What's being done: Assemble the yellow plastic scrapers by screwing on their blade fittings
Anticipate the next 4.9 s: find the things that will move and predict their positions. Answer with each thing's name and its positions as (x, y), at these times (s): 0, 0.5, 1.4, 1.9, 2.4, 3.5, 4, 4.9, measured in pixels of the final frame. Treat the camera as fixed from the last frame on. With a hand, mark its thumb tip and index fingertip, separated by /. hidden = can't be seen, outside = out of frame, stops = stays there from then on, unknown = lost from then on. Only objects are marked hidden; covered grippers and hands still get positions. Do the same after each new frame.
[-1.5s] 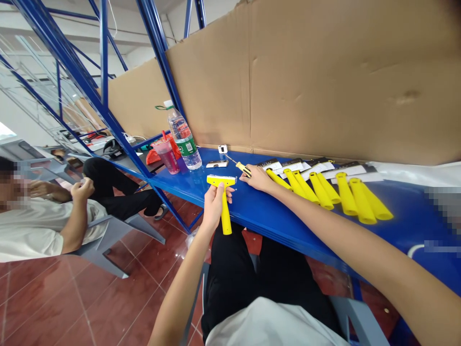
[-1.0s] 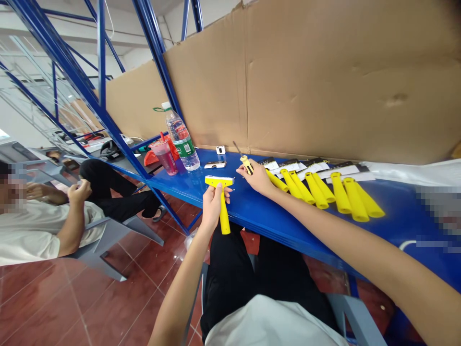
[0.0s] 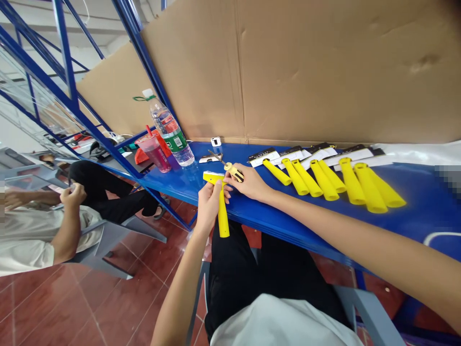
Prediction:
yellow plastic scraper: (221, 200) (222, 200) (221, 200) (219, 198) (219, 198) (223, 202) (229, 209) (226, 210)
yellow and black screwdriver: (230, 168) (232, 162) (231, 161) (241, 152) (231, 167) (260, 141) (237, 159) (235, 162)
left hand: (223, 177)/(227, 186) (225, 178)/(227, 187) (225, 177)/(228, 186) (218, 175)/(223, 186) (218, 175)/(224, 186) (232, 181)/(231, 186) (239, 187)/(238, 192) (241, 190)/(240, 196)
right hand: (222, 178)/(229, 179) (223, 180)/(231, 176) (222, 181)/(234, 177) (234, 168)/(239, 168) (231, 183)/(236, 179) (239, 155)/(250, 156) (222, 180)/(236, 175) (221, 185)/(234, 179)

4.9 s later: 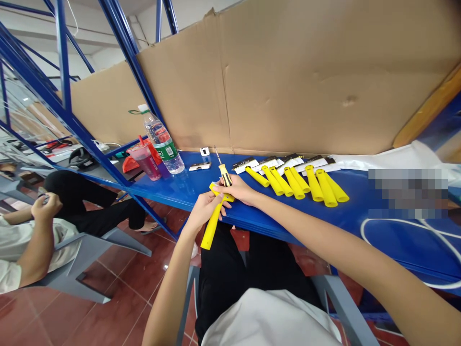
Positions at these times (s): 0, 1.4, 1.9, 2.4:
yellow plastic scraper: (215, 211) (219, 187) stops
yellow and black screwdriver: (223, 169) (234, 159) (236, 160) (232, 159)
right hand: (210, 189)/(221, 184) (221, 172)/(236, 175) (222, 174)/(235, 176) (219, 171)/(233, 174)

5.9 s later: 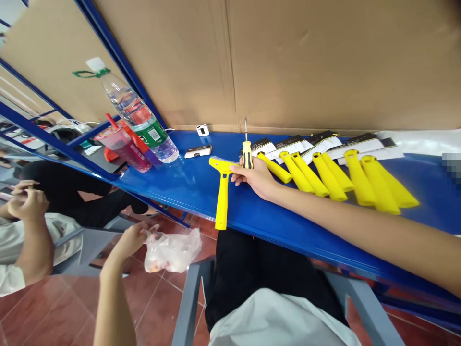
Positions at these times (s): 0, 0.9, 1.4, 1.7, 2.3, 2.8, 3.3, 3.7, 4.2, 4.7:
yellow plastic scraper: (223, 187) (220, 186) (220, 188) (217, 193) (214, 197) (214, 196) (219, 190) (222, 178) (224, 172) (194, 198)
yellow and black screwdriver: (246, 147) (250, 145) (249, 145) (258, 140) (236, 148) (232, 150) (245, 142) (246, 142) (247, 140) (234, 150)
translucent white plastic bag: (173, 250) (207, 251) stops
left hand: (157, 227)/(145, 234) (203, 250)/(201, 261) (232, 161)/(228, 172) (222, 166)/(222, 174) (218, 171)/(218, 175) (220, 171)/(219, 174) (233, 168)/(222, 167) (223, 187)/(232, 166) (217, 189)/(231, 169) (191, 187)/(181, 169)
right hand: (226, 168)/(240, 162) (225, 166)/(242, 162) (225, 167)/(240, 163) (239, 146)/(243, 155) (237, 169)/(238, 161) (231, 165)/(237, 163) (227, 172)/(241, 161) (227, 168)/(241, 159) (227, 163)/(240, 157) (235, 169)/(235, 166)

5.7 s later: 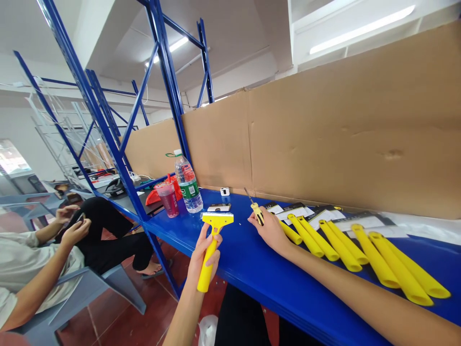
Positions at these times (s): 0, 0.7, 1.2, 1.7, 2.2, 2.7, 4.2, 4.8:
yellow plastic scraper: (212, 246) (225, 246) (226, 246) (226, 246) (226, 247) (226, 249) (219, 246) (222, 242)
yellow and black screwdriver: (255, 208) (253, 219) (252, 222) (255, 222) (254, 217) (255, 209) (255, 196) (253, 199)
left hand: (211, 235)/(205, 220) (230, 231)/(224, 219) (232, 233)/(227, 220) (232, 233)/(227, 220) (232, 235)/(228, 222) (231, 235)/(226, 222) (220, 234)/(215, 220) (221, 233)/(217, 217)
right hand: (250, 218)/(253, 219) (245, 222)/(246, 223) (242, 226)/(244, 227) (241, 225)/(245, 228) (239, 228)/(246, 226) (239, 233)/(247, 226) (251, 200)/(260, 202) (247, 204)/(255, 203)

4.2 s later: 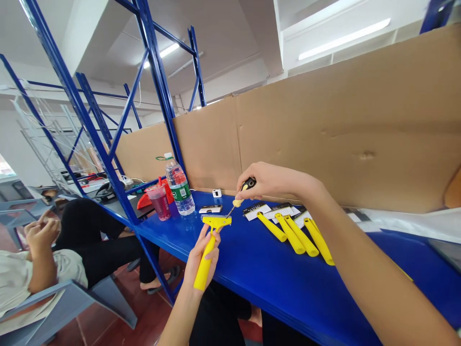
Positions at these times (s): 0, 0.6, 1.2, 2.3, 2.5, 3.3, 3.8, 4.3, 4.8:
yellow plastic scraper: (210, 247) (212, 243) (212, 242) (211, 241) (212, 242) (212, 242) (217, 245) (221, 247) (222, 248)
yellow and black screwdriver: (240, 197) (238, 200) (238, 202) (231, 203) (231, 205) (229, 202) (230, 204) (238, 203) (242, 203)
left hand: (210, 235)/(206, 221) (211, 234)/(208, 219) (211, 234)/(209, 217) (211, 233)/(208, 217) (212, 234)/(210, 216) (212, 234)/(210, 215) (217, 235)/(216, 218) (222, 237)/(220, 219) (223, 237)/(219, 218)
right hand: (235, 200)/(244, 202) (232, 204)/(241, 204) (232, 208)/(241, 206) (230, 209)/(233, 199) (227, 210)/(233, 202) (224, 204)/(229, 196) (227, 208)/(220, 198) (236, 206)/(230, 198) (245, 206)/(234, 197)

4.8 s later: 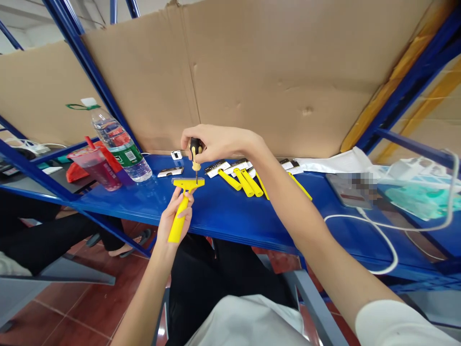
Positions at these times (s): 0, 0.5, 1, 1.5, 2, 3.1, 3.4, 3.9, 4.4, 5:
yellow and black screwdriver: (197, 160) (194, 159) (192, 157) stops
right hand: (200, 163)/(188, 154) (192, 166)/(188, 156) (193, 162)/(186, 148) (188, 166)/(185, 152) (187, 169)/(183, 150) (192, 168)/(184, 149) stops

